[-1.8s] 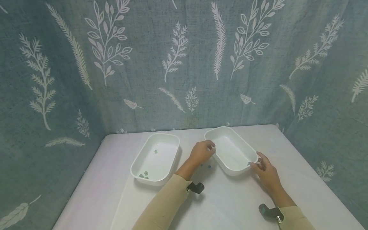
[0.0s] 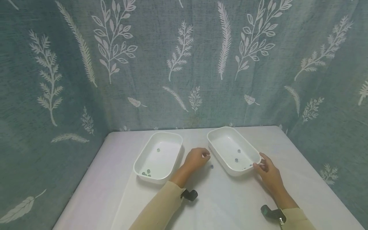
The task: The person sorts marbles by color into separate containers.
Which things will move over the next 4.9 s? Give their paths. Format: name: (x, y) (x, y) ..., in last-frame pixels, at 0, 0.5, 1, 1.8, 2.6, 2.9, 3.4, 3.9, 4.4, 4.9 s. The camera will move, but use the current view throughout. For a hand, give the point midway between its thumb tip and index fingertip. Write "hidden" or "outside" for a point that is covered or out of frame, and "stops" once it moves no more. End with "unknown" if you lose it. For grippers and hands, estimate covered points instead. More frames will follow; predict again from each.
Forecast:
blue glass marble: hidden hidden (204, 161) (204, 162) (208, 159) (211, 159) (214, 158) (219, 158) (225, 159) (228, 158)
left hand: (204, 155) (201, 159) (201, 160) (200, 163) (204, 159) (207, 158) (210, 157) (215, 158) (220, 159) (223, 158)

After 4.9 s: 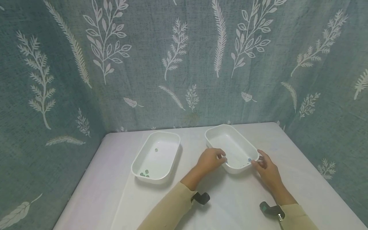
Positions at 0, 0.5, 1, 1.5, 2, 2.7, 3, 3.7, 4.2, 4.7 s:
blue glass marble: (224, 157) (224, 156) (224, 157) (216, 140) stops
blue glass marble: (210, 165) (210, 165) (210, 165) (210, 165) (210, 165) (210, 165) (209, 164) (210, 164) (210, 161) (211, 157)
left hand: (221, 157) (220, 156) (220, 157) (215, 156) (206, 159) (205, 163) (206, 163) (207, 164) (206, 162) (207, 156)

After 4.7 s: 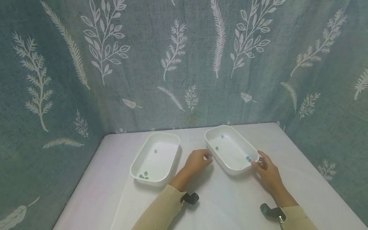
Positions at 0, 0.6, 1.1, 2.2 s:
blue glass marble: (210, 158) (215, 154) (220, 155) (215, 146)
left hand: (207, 157) (212, 154) (216, 155) (211, 146)

